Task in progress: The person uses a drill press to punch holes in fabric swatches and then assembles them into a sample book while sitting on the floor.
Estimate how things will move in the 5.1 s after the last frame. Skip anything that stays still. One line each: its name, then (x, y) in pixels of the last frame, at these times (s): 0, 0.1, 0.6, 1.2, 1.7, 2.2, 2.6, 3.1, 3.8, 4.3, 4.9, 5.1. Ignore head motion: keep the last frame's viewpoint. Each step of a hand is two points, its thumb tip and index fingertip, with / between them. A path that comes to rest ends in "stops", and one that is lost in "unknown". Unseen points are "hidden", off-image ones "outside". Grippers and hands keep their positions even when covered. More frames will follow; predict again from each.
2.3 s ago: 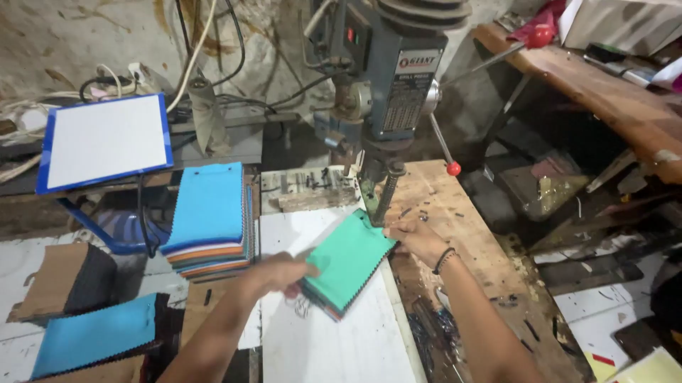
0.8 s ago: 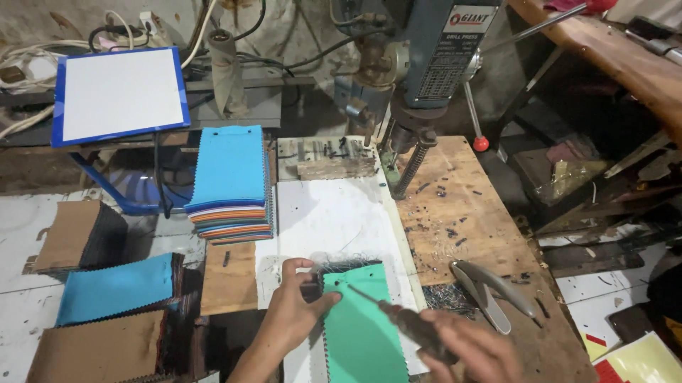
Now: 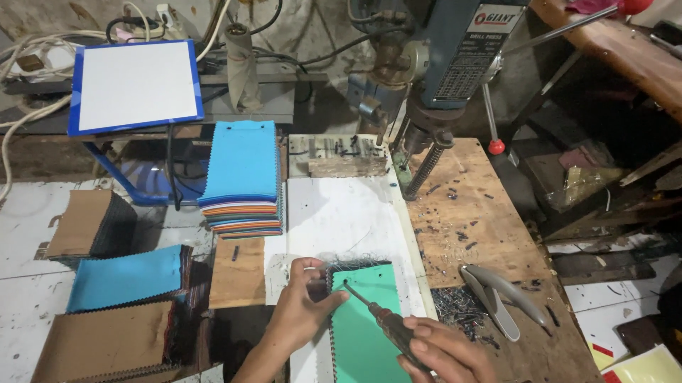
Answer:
swatch stack with green and blue faces: (367, 324) (367, 324) (364, 325) (370, 326) (377, 328) (380, 317) (348, 271) (362, 295) (370, 289) stops
screwdriver with dark red handle: (386, 317) (386, 317) (364, 301) hidden hidden (469, 298) stops
black binder clip: hidden hidden hidden hidden hidden hidden hidden (354, 367) (354, 367) (372, 369) (449, 358) (455, 330)
left hand: (347, 290)/(320, 267) (347, 291)/(320, 268) (337, 280)/(323, 259) (336, 284)/(307, 247) (350, 288)/(323, 257) (367, 361)/(359, 331) (335, 343)/(321, 299) (351, 333)/(336, 290) (347, 328)/(344, 296) (343, 335)/(344, 299) (326, 338)/(325, 309) (326, 342)/(323, 313)
right hand: (413, 379)/(413, 340) (415, 375)/(414, 338) (369, 327)/(366, 304) (453, 260)/(443, 234) (355, 294)/(343, 265) (377, 275)/(360, 258) (398, 247)/(385, 219) (418, 258)/(417, 235) (422, 343)/(411, 366) (376, 352)/(362, 376) (443, 379)/(452, 355) (452, 337)/(466, 299)

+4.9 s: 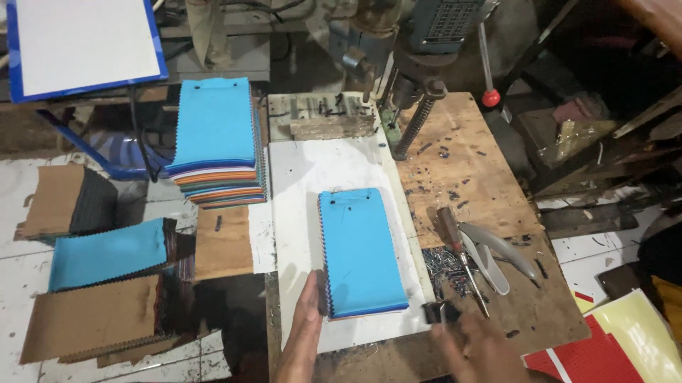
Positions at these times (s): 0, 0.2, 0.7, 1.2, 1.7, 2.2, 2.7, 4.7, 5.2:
swatch stack with green and blue faces: (362, 252) (362, 252) (360, 252) (366, 248) (365, 250) (357, 255) (353, 255) (332, 301) (197, 74)
black binder clip: (439, 313) (444, 287) (444, 287) (444, 287) (444, 287) hidden hidden hidden hidden
left hand: (313, 301)/(313, 274) (314, 305)/(311, 277) (320, 288)/(320, 279) (373, 255)/(323, 265) (364, 257)/(318, 249) (347, 340)/(329, 288) (342, 329)/(334, 299) (316, 341)/(309, 290) (147, 97)/(141, 80)
right hand: (433, 332)/(442, 310) (441, 294)/(456, 256) (415, 282)/(402, 250) (422, 265)/(404, 242) (408, 284)/(399, 256) (378, 319)/(402, 267) (390, 296)/(381, 280) (353, 291)/(384, 254) (206, 72)/(223, 60)

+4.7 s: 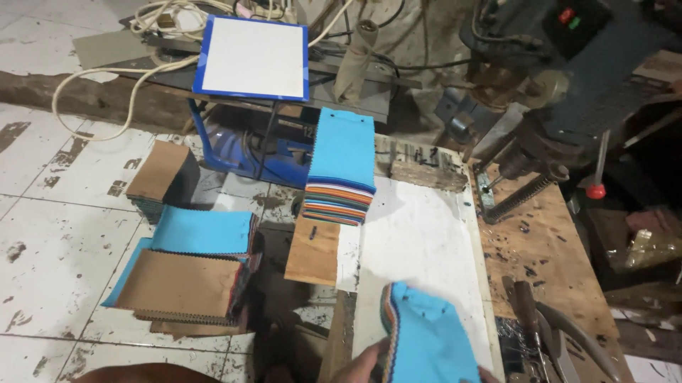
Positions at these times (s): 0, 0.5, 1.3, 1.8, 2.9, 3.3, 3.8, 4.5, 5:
swatch stack with green and blue faces: (428, 340) (378, 114) (349, 132) (348, 135) (346, 136) (329, 153) (229, 175) (33, 336) outside
tall blue-topped pile of swatches: (342, 162) (342, 162) (342, 162) (342, 162) (342, 188) (331, 201) (246, 230) (45, 349) outside
left hand: (413, 375)/(395, 323) (363, 129)/(331, 110) (333, 146)/(313, 140) (336, 148)/(311, 149) (315, 130)/(315, 159) (310, 143)/(324, 175) (143, 196)/(211, 198) outside outside
right hand: (467, 338)/(487, 311) (400, 119)/(399, 110) (363, 140)/(372, 144) (361, 146)/(379, 142) (380, 145)/(345, 160) (353, 171)/(322, 182) (267, 211)/(243, 221) (72, 298)/(68, 310) (95, 347)/(88, 356)

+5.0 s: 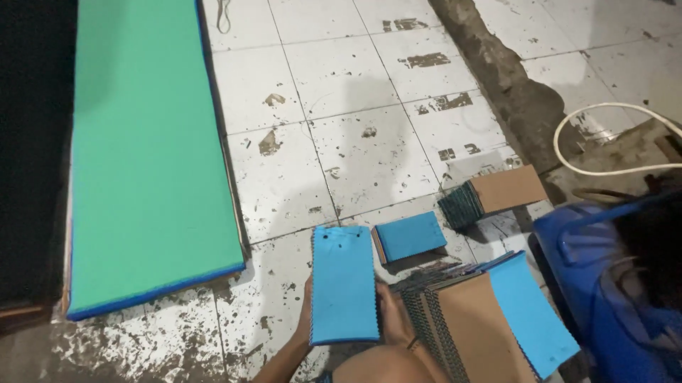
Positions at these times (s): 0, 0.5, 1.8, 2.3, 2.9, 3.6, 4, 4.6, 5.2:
swatch stack with green and blue faces: (343, 283) (333, 297) (341, 262) stops
tall blue-topped pile of swatches: (343, 296) (332, 307) hidden hidden hidden hidden hidden hidden hidden
tan-topped swatch stack: (480, 330) (480, 330) (480, 330) (481, 330) (500, 330) outside outside outside outside
left hand: (314, 288)/(320, 267) (322, 301)/(306, 294) (460, 302)/(449, 265) (438, 297)/(448, 284) (463, 314)/(477, 273) outside outside outside outside
right hand: (379, 279)/(363, 269) (344, 297)/(346, 291) outside outside/(503, 381) (529, 364)/(527, 357) outside outside outside outside

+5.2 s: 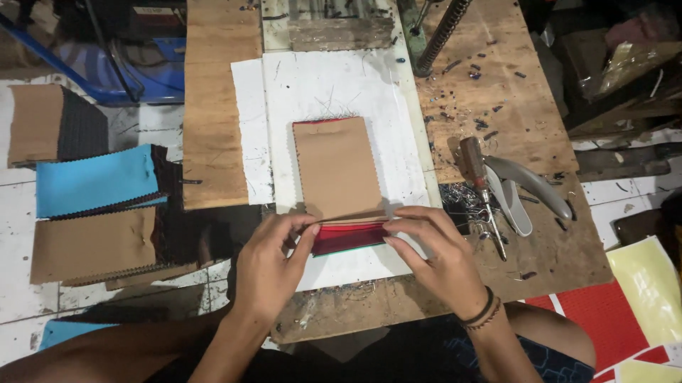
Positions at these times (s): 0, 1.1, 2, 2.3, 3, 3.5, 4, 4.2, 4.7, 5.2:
left hand: (314, 231)/(312, 222) (316, 240)/(313, 236) (315, 237)/(312, 234) (309, 246)/(318, 242) (312, 250)/(310, 248) (316, 262)/(317, 247) (314, 239)/(298, 201) (302, 152)/(289, 172) (313, 147)/(287, 113) (316, 275)/(315, 250)
right hand: (390, 242)/(388, 227) (385, 224)/(385, 218) (386, 225)/(381, 221) (388, 228)/(378, 226) (388, 233)/(384, 229) (380, 258)/(376, 233) (378, 259)/(375, 235) (378, 258)/(375, 238) (380, 250)/(372, 242) (386, 255)/(382, 241)

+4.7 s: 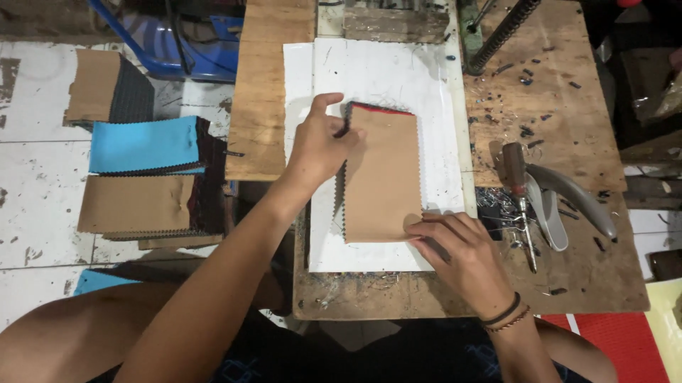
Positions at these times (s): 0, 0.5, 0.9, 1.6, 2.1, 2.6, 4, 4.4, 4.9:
left hand: (356, 132)/(336, 96) (347, 256)/(349, 231) (345, 249)/(341, 240) (350, 231)/(347, 220) (347, 231)/(346, 225) (349, 240)/(350, 236) (349, 245)/(345, 234) (355, 245)/(349, 223) (349, 247)/(349, 231)
right hand: (410, 242)/(404, 232) (417, 246)/(415, 232) (420, 228)/(421, 217) (419, 234)/(418, 222) (418, 235)/(421, 221) (434, 240)/(423, 233) (412, 244)/(414, 232) (408, 244)/(408, 224) (408, 241)/(408, 226)

